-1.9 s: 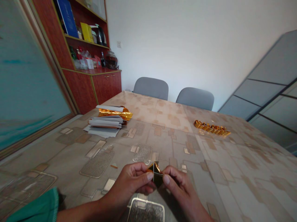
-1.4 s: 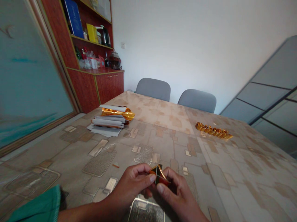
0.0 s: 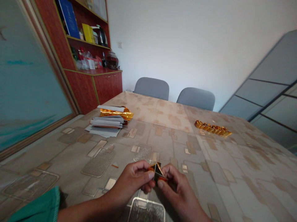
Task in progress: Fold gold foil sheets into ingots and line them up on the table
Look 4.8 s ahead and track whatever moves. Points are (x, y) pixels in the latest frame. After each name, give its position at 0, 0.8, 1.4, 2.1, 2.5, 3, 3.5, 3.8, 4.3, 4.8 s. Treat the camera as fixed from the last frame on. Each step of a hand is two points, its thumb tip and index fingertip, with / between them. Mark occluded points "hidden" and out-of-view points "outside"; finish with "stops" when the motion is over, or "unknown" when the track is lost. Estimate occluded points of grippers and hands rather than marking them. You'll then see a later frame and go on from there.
folded gold foil ingot: (157, 171) (160, 170) (161, 169) (162, 173) (162, 182) (163, 194) (162, 196) (167, 192) (164, 192) (162, 193)
left hand: (159, 172)/(154, 178) (158, 170)/(151, 173) (159, 169)/(153, 171) (161, 171)/(155, 176) (159, 175)/(155, 177) (160, 187)/(153, 187) (161, 188)/(156, 190) (161, 183)/(159, 187) (162, 182)/(160, 187) (160, 182)/(158, 179)
right hand: (159, 179)/(159, 184) (157, 176)/(161, 182) (160, 176)/(159, 177) (156, 178)/(158, 181) (169, 171)/(162, 189) (165, 183)/(164, 198) (169, 184)/(164, 200) (170, 179)/(175, 204) (170, 180)/(166, 197) (168, 182)/(160, 191)

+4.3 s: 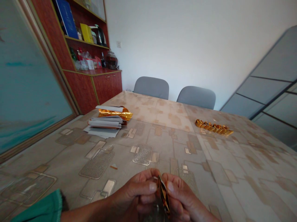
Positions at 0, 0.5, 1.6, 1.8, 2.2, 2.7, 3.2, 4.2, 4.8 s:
folded gold foil ingot: (163, 195) (161, 196) (160, 196) (158, 194) (157, 193) (156, 191) (156, 192) (155, 194) (157, 190)
left hand: (160, 185)/(159, 190) (159, 184)/(157, 181) (160, 190)/(157, 188) (162, 190)/(155, 188) (161, 184)/(153, 184) (160, 178)/(153, 184) (160, 178)/(154, 185) (163, 182)/(153, 184) (161, 185)/(154, 186)
right hand: (169, 182)/(166, 200) (168, 185)/(159, 193) (165, 188)/(157, 190) (164, 187)/(155, 189) (164, 186)/(155, 191) (162, 185)/(152, 191) (161, 186)/(150, 197) (160, 186)/(150, 196) (162, 186)/(153, 189)

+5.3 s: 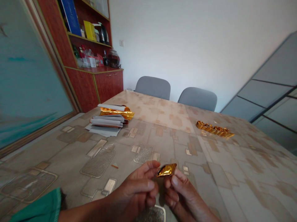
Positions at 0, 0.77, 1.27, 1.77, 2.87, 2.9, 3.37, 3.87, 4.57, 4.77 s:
folded gold foil ingot: (167, 171) (165, 185) (161, 184) (162, 188) (163, 192) (163, 192) (162, 195) (161, 197) stops
left hand: (156, 183)/(158, 167) (156, 179)/(165, 165) (157, 179)/(164, 166) (160, 181)/(167, 166) (160, 186)/(166, 171) (160, 186)/(167, 171) (161, 191)/(166, 175) (162, 190)/(165, 182) (164, 183)/(165, 183) (166, 185)/(164, 184)
right hand: (173, 180)/(166, 179) (172, 189)/(172, 208) (171, 189)/(166, 201) (170, 178)/(165, 197) (170, 183)/(178, 210) (171, 183)/(178, 210) (171, 185)/(176, 216) (169, 188)/(169, 210) (167, 187)/(153, 199) (167, 187)/(158, 201)

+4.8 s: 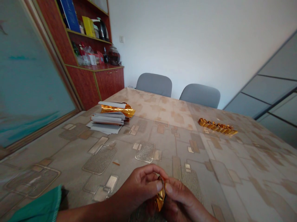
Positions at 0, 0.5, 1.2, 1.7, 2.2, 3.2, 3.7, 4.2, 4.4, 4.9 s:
folded gold foil ingot: (160, 195) (159, 193) (160, 191) (158, 190) (159, 173) (158, 189) (161, 184) (165, 176) (164, 175) (163, 171)
left hand: (168, 183)/(165, 182) (166, 176)/(166, 181) (163, 178)/(166, 179) (164, 184)/(166, 178) (159, 170)/(158, 162) (164, 182)/(163, 175) (161, 168)/(165, 171) (163, 179)/(163, 167) (162, 173)/(163, 167) (163, 165)/(159, 163)
right hand: (168, 185)/(159, 199) (168, 184)/(158, 196) (168, 184)/(151, 186) (166, 183)/(157, 188) (170, 172)/(161, 169) (168, 182)/(163, 194) (170, 180)/(168, 192) (172, 172)/(168, 186) (172, 171)/(168, 189) (168, 174)/(161, 163)

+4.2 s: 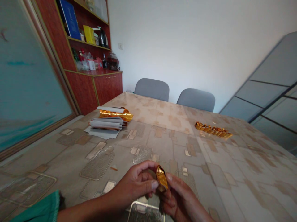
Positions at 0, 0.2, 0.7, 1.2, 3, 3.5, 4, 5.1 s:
folded gold foil ingot: (161, 179) (160, 179) (160, 174) (182, 160) (232, 133) stops
left hand: (160, 183)/(161, 171) (159, 176)/(160, 171) (160, 169)/(157, 167) (162, 176)/(158, 168) unknown
right hand: (169, 175)/(165, 190) (169, 175)/(165, 193) (165, 177)/(158, 167) (179, 159)/(178, 155) (229, 133)/(232, 132) (234, 132)/(237, 131) (209, 136)/(208, 138) (139, 191)/(128, 200)

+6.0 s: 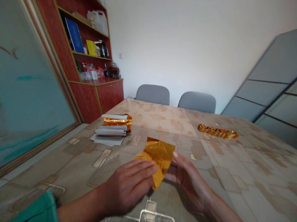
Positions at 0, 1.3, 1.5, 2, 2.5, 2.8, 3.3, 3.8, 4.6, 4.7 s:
gold foil sheet with white back: (155, 160) (167, 197) (167, 191) (167, 183) stops
left hand: (147, 183)/(160, 182) (152, 195)/(158, 198) (154, 193)/(155, 199) (151, 190)/(162, 170) (158, 217)/(177, 194) outside/(181, 193) outside/(178, 193) outside/(175, 193) outside/(173, 195) outside/(171, 196)
right hand: (174, 154)/(163, 151) (187, 214)/(180, 212) (187, 210)/(184, 211) (180, 179)/(183, 188) (181, 177)/(186, 188) (182, 176)/(185, 186) (182, 176)/(183, 184) (184, 177)/(183, 181) (187, 210)/(180, 197) (190, 211)/(183, 198)

